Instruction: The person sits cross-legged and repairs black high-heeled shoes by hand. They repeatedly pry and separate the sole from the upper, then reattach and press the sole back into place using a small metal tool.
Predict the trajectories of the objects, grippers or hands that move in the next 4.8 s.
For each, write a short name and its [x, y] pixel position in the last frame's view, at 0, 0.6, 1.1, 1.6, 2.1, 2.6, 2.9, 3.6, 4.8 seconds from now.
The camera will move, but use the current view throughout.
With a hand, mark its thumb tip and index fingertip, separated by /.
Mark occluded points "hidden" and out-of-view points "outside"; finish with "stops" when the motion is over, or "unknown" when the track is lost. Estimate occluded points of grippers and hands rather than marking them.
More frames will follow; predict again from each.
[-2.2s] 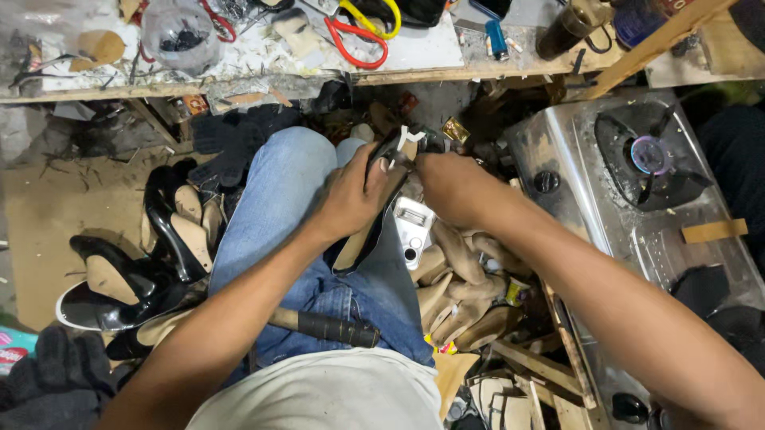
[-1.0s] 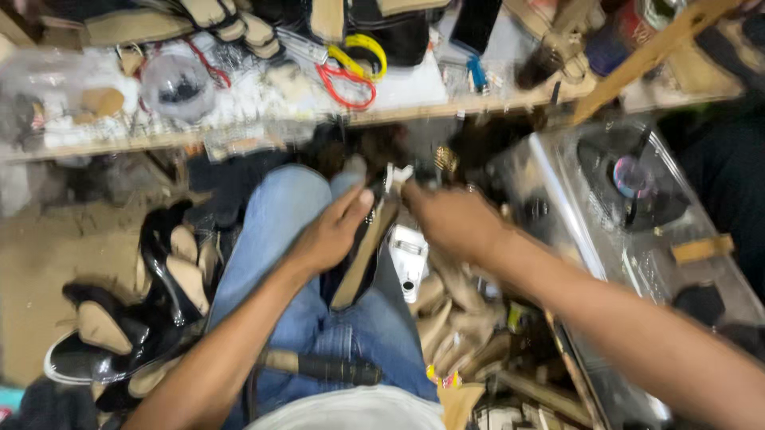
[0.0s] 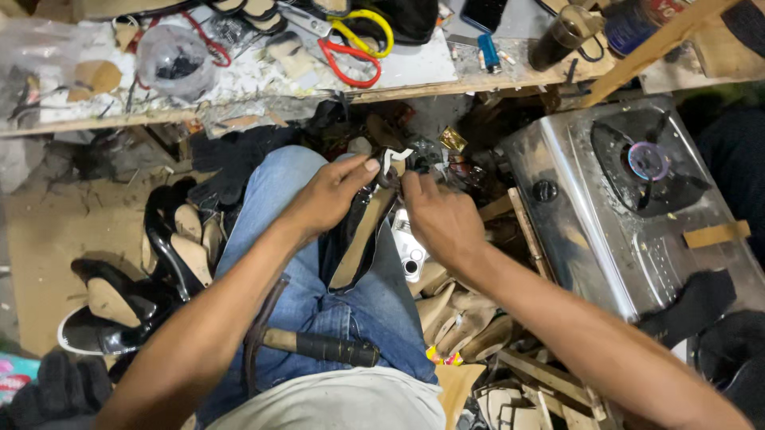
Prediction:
black patent shoe on a last: [366, 225] [365, 227] [378, 232] [377, 236] [368, 237] [348, 212] [295, 179] [275, 218] [238, 193]
metal pincers: [392, 182] [390, 184] [411, 179] [418, 199] [408, 212] [392, 209] [366, 180] [352, 206] [271, 177]
left hand: [377, 160]/[389, 162] [375, 163]/[387, 169] [391, 174]/[397, 158] [397, 180]/[398, 171] [396, 182]/[408, 184] [344, 161]/[344, 143] [302, 168]/[285, 124] [288, 216]/[271, 173] [231, 171]/[262, 144]
right hand: [417, 196]/[419, 185] [415, 210]/[418, 196] [409, 202]/[428, 207] [438, 220]/[432, 210] [397, 221]/[407, 228] [354, 201]/[376, 195] [329, 183]/[327, 187] [316, 217]/[309, 219] [324, 199]/[318, 161]

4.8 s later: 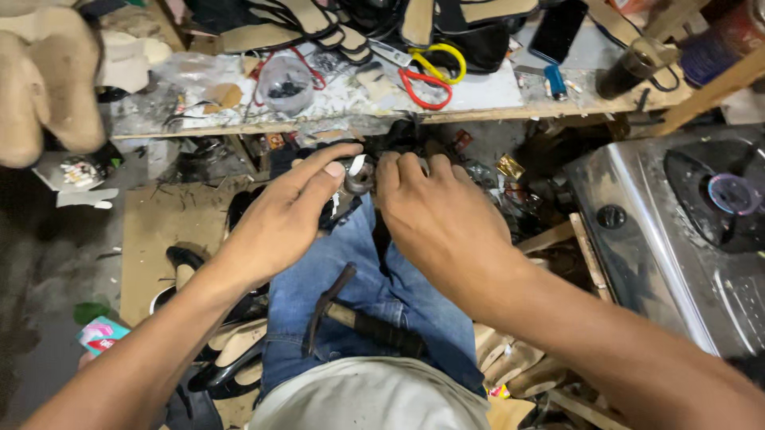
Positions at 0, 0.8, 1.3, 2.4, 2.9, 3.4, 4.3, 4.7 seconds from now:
black patent shoe on a last: [335, 191] [347, 187] [330, 189] [325, 199] [310, 217] [279, 235] [281, 243] [291, 236]
metal pincers: [363, 179] [373, 174] [357, 178] [348, 198] [339, 226] [303, 266] [298, 308] [295, 296]
left hand: [334, 171]/[356, 152] [353, 181]/[352, 145] [339, 165]/[347, 139] [337, 175]/[340, 146] [316, 221]/[318, 183] [281, 262]/[278, 225] [276, 308]/[246, 277] [272, 299]/[261, 267]
right hand: [405, 202]/[403, 168] [410, 206]/[408, 190] [399, 204]/[389, 166] [374, 214]/[364, 183] [367, 247]/[357, 217] [321, 294]/[321, 251] [312, 319]/[332, 314] [307, 307]/[310, 296]

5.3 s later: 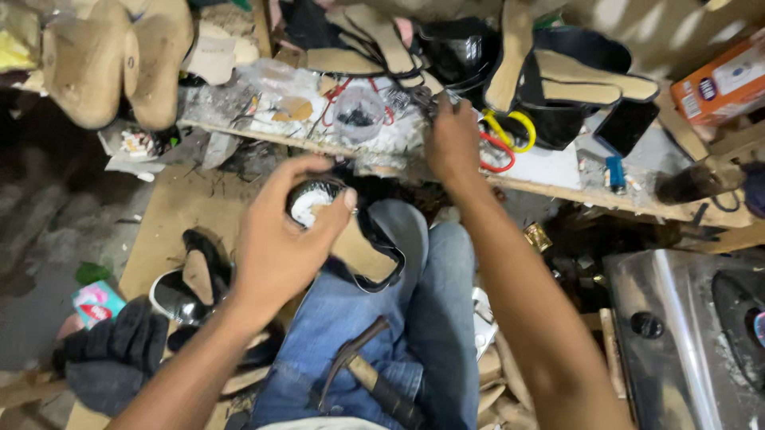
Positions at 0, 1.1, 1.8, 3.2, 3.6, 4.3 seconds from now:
black patent shoe on a last: [349, 236] [456, 267] [451, 271] [448, 282] [451, 285] [445, 280]
hammer with black-wrapped handle: [375, 385] [375, 385] [587, 378] [530, 275] [474, 289] [412, 387]
left hand: [346, 200]/[324, 168] [489, 197]/[501, 216] [477, 219]/[469, 213] [437, 203]/[467, 216] [426, 206]/[468, 214] [449, 201]/[459, 225]
right hand: [432, 129]/[443, 91] [479, 261]/[498, 239] [630, 404]/[568, 364] [515, 275]/[505, 259] [478, 305]/[473, 294] [396, 390]/[412, 381]

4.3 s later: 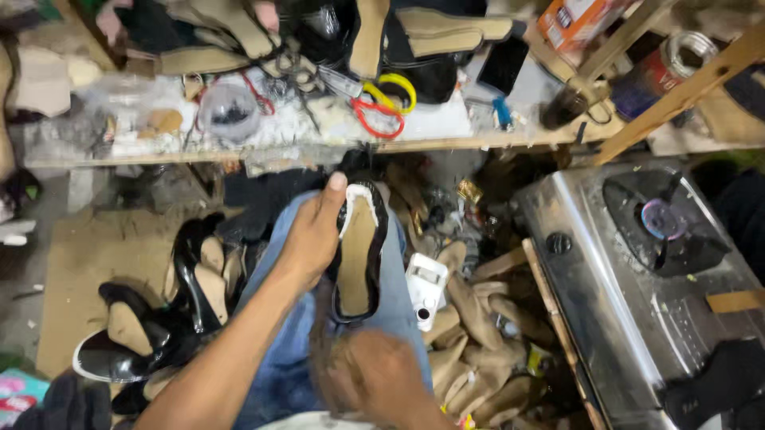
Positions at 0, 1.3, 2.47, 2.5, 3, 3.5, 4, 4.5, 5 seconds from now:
black patent shoe on a last: [357, 253] [454, 278] [357, 229] [355, 231] [383, 239] [406, 293] [382, 253] [269, 237] [276, 237]
hammer with black-wrapped handle: [347, 364] [315, 398] stops
left hand: [337, 176]/[361, 197] [390, 310]/[394, 272] [369, 196]/[336, 152] [365, 197]/[332, 152] [394, 257]/[372, 207] [394, 318]/[393, 267] [380, 280]/[359, 230] [229, 210]/[174, 194] [234, 201]/[208, 182]
right hand: [336, 373]/[350, 359] [483, 327]/[432, 307] [405, 251]/[397, 226] [397, 252]/[400, 210] [388, 247]/[376, 201] [440, 337]/[424, 282] [412, 271]/[407, 224] [307, 261]/[310, 215] [297, 101]/[306, 73]

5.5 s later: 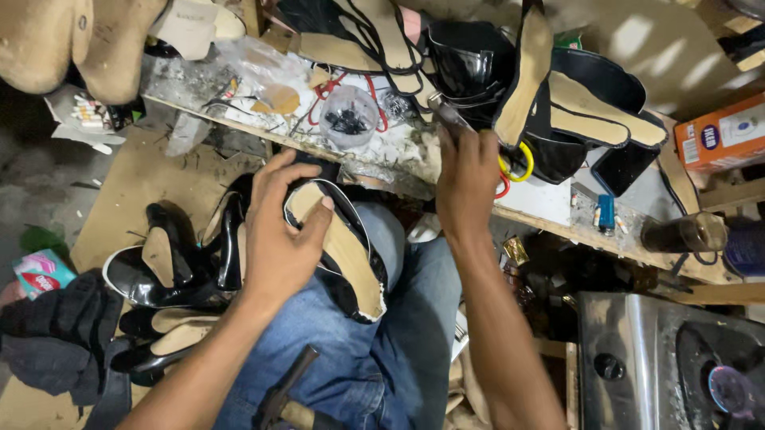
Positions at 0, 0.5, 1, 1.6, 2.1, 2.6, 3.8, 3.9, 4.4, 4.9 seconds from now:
black patent shoe on a last: [343, 251] [394, 268] [380, 273] [320, 295] [349, 261] [356, 247] [351, 258] [344, 257] [364, 257] [350, 258]
metal pincers: [452, 119] [407, 323] [391, 295] [392, 202] [427, 272] [352, 264] [374, 261] [369, 265] [379, 314] [372, 265]
left hand: [327, 202]/[313, 166] [399, 255]/[401, 224] [380, 260]/[381, 228] [286, 316]/[271, 281] [326, 267]/[325, 231] [330, 273]/[323, 221] [348, 244]/[354, 206] [347, 237]/[352, 211] [362, 245]/[365, 210] [360, 240]/[363, 209]
right hand: [443, 137]/[458, 132] [399, 338]/[398, 319] [389, 309]/[393, 298] [395, 190]/[377, 193] [410, 274]/[398, 270] [365, 286]/[373, 273] [361, 271]/[355, 271] [358, 277]/[352, 272] [377, 296]/[365, 304] [359, 272]/[350, 269]

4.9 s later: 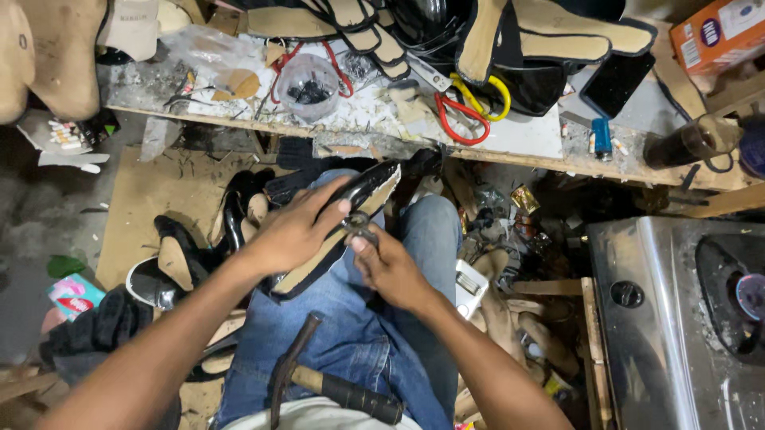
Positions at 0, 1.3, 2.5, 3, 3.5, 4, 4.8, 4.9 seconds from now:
black patent shoe on a last: [338, 229] [272, 252] [319, 252] [320, 239] [339, 243] stops
metal pincers: [361, 232] [373, 238] [347, 281] [319, 281] [336, 266] [343, 261] [373, 248] [376, 235]
left hand: [343, 208]/[344, 179] [192, 288]/[217, 251] [291, 264]/[294, 227] [296, 266]/[290, 224] [310, 280]/[300, 228] [318, 257]/[304, 209] [330, 238]/[314, 190] [342, 239]/[325, 189]
right hand: [350, 241]/[342, 241] [351, 255]/[367, 217] [347, 294]/[350, 278] [334, 295]/[329, 275] [361, 289]/[362, 276] [379, 277]/[372, 262] [397, 269]/[398, 250] [398, 265]/[398, 247]

